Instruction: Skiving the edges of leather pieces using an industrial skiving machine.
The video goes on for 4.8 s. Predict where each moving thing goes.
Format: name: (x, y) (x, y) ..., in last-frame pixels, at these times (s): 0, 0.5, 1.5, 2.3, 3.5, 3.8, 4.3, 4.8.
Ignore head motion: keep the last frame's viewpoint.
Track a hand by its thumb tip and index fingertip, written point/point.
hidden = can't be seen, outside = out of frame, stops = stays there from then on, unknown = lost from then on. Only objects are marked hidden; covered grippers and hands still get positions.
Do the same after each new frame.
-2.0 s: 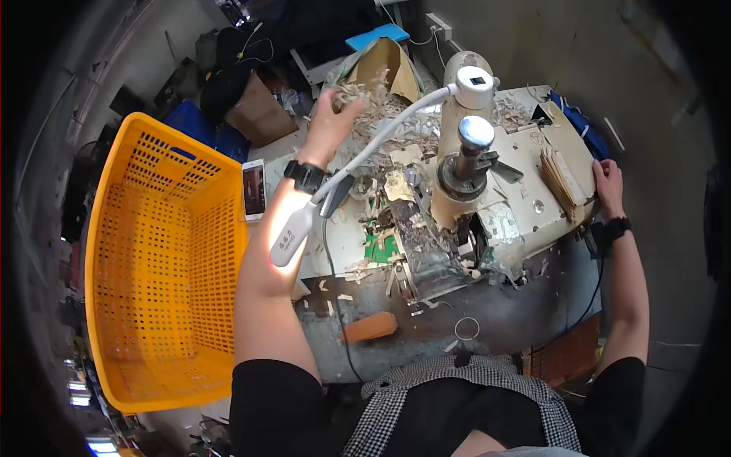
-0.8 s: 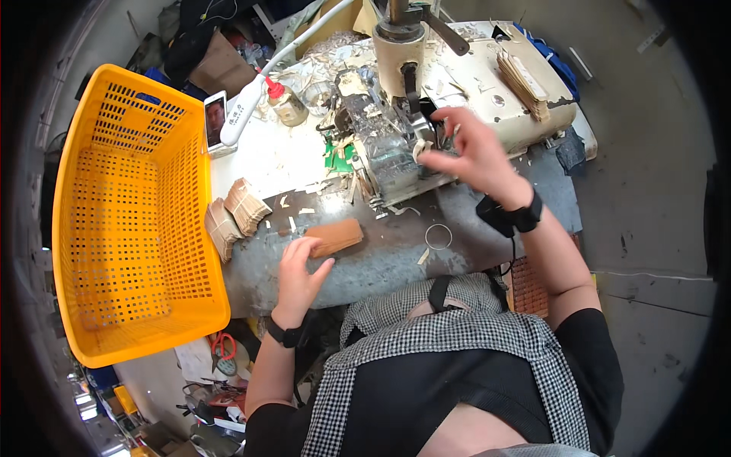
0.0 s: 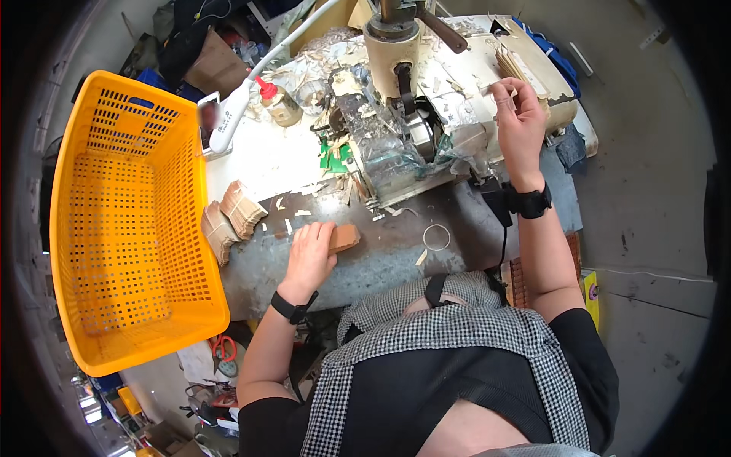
stack of brown leather pieces: (338, 239) (342, 248) (383, 230) (438, 212) (422, 216) (424, 214) (406, 203) (406, 190)
left hand: (330, 257)/(332, 227) (337, 261)/(334, 236) (384, 204)/(380, 182) (308, 126)/(310, 108) (394, 224)/(421, 188) (399, 203)/(412, 187) (388, 188)/(402, 172) (386, 183)/(398, 166)
right hand: (497, 86)/(493, 87) (477, 112)/(482, 91) (402, 256)/(390, 223) (450, 220)/(449, 192) (422, 211)/(423, 197) (430, 209)/(429, 197) (414, 202)/(418, 189) (413, 197)/(420, 180)

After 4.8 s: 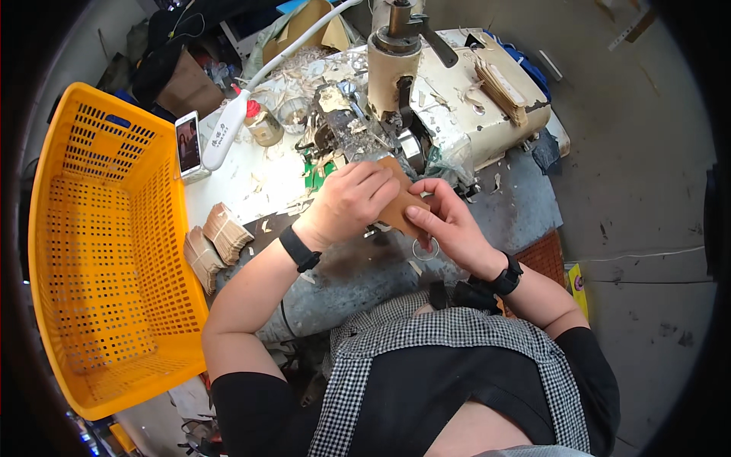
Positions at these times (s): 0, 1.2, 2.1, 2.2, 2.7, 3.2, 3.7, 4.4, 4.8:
stack of brown leather pieces: (400, 203) (412, 190) (415, 184) (416, 184) (420, 184) (423, 180) stops
left hand: (379, 198)/(390, 180) (379, 196)/(399, 172) (383, 199)/(397, 173) (382, 198)/(398, 172) (379, 200)/(401, 174) (381, 197)/(397, 172) (380, 200)/(402, 167) (384, 202)/(406, 169) (378, 195)/(398, 174)
right hand: (409, 210)/(412, 193) (425, 200)/(429, 185) (427, 202)/(432, 185) (427, 202)/(432, 184) (427, 202)/(432, 183) (428, 199)/(432, 180) (433, 195)/(436, 173) stops

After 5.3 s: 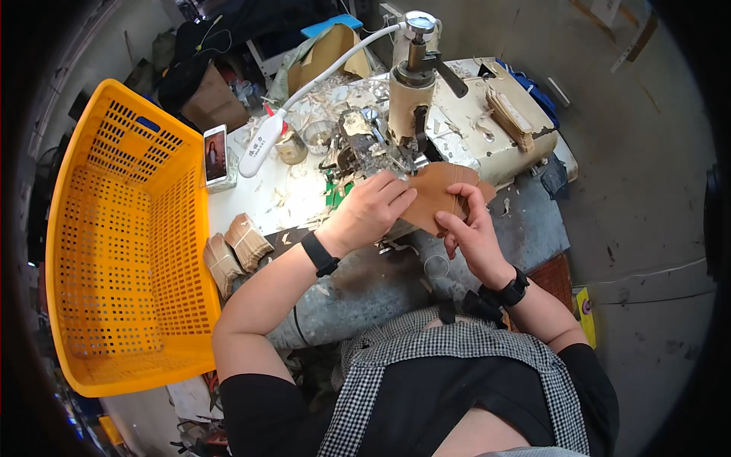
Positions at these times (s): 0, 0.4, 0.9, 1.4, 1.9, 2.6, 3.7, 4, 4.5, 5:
stack of brown leather pieces: (436, 195) (435, 194) (433, 197) (436, 197) (438, 193) (461, 262) (468, 248) (451, 250) (382, 224) (390, 220)
left hand: (392, 213)/(413, 190) (390, 214)/(415, 191) (385, 208)/(409, 191) (390, 210)/(413, 190) (396, 205)/(411, 190) (448, 251)/(488, 230) (474, 252)/(476, 235) (453, 246)/(463, 236) (376, 199)/(382, 208) (384, 193)/(384, 205)
right hand: (440, 214)/(450, 191) (440, 213)/(450, 190) (439, 213)/(448, 192) (439, 216)/(450, 195) (440, 218)/(452, 193) (455, 275)/(446, 237) (477, 236)/(474, 230) (455, 232)/(457, 230) (471, 197)/(475, 180) (460, 172)/(450, 150)

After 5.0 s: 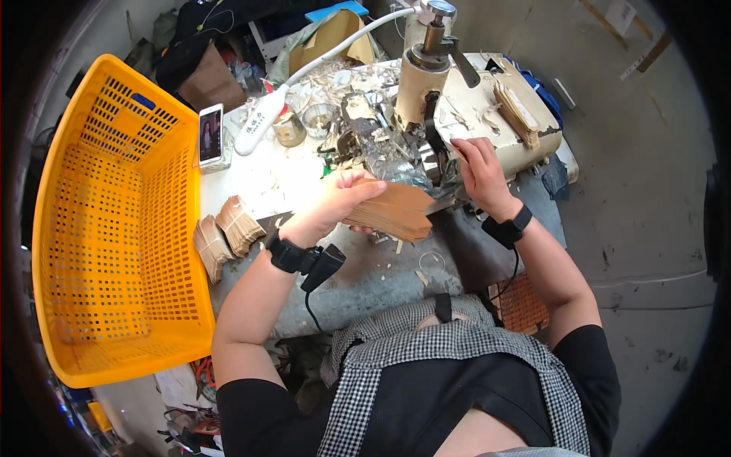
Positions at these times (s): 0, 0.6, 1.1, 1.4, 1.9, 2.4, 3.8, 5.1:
stack of brown leather pieces: (389, 209) (391, 204) (392, 201) (397, 193) (394, 192) (399, 194) (400, 205) (406, 204)
left hand: (384, 181)/(383, 193) (382, 177)/(385, 186) (385, 174)/(385, 184) (391, 170)/(391, 180) (386, 168)/(380, 177) (395, 173)/(393, 182) (393, 184)/(389, 192) (398, 186)/(390, 189)
right hand: (463, 164)/(454, 141) (451, 171)/(452, 148) (446, 179)/(456, 153) (439, 180)/(447, 157) (439, 179)/(450, 156) (438, 184)/(448, 160) (443, 178)/(457, 153) (448, 179)/(460, 154)

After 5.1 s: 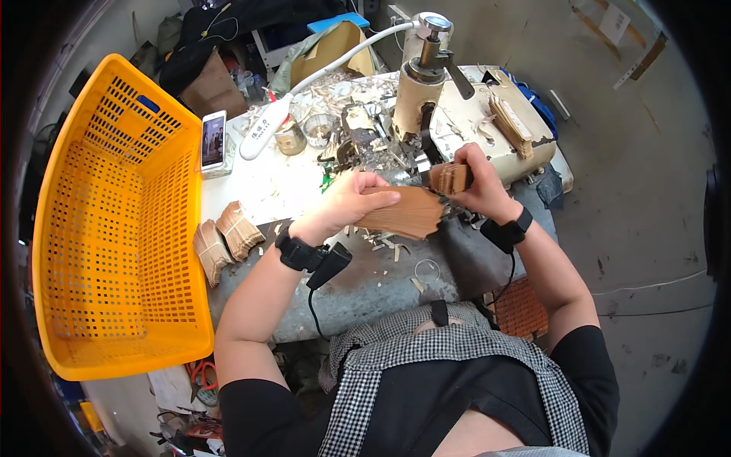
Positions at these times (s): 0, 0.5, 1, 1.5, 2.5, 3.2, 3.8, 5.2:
stack of brown leather pieces: (403, 211) (394, 209) (389, 203) (386, 204) (389, 202) (398, 210) (396, 209) (388, 215)
left hand: (396, 194)/(388, 197) (389, 186)/(383, 194) (388, 185)/(382, 190) (384, 186)/(378, 195) (386, 182)/(376, 193) (398, 186)/(385, 195) (393, 188)/(385, 196) (392, 191)/(384, 202)

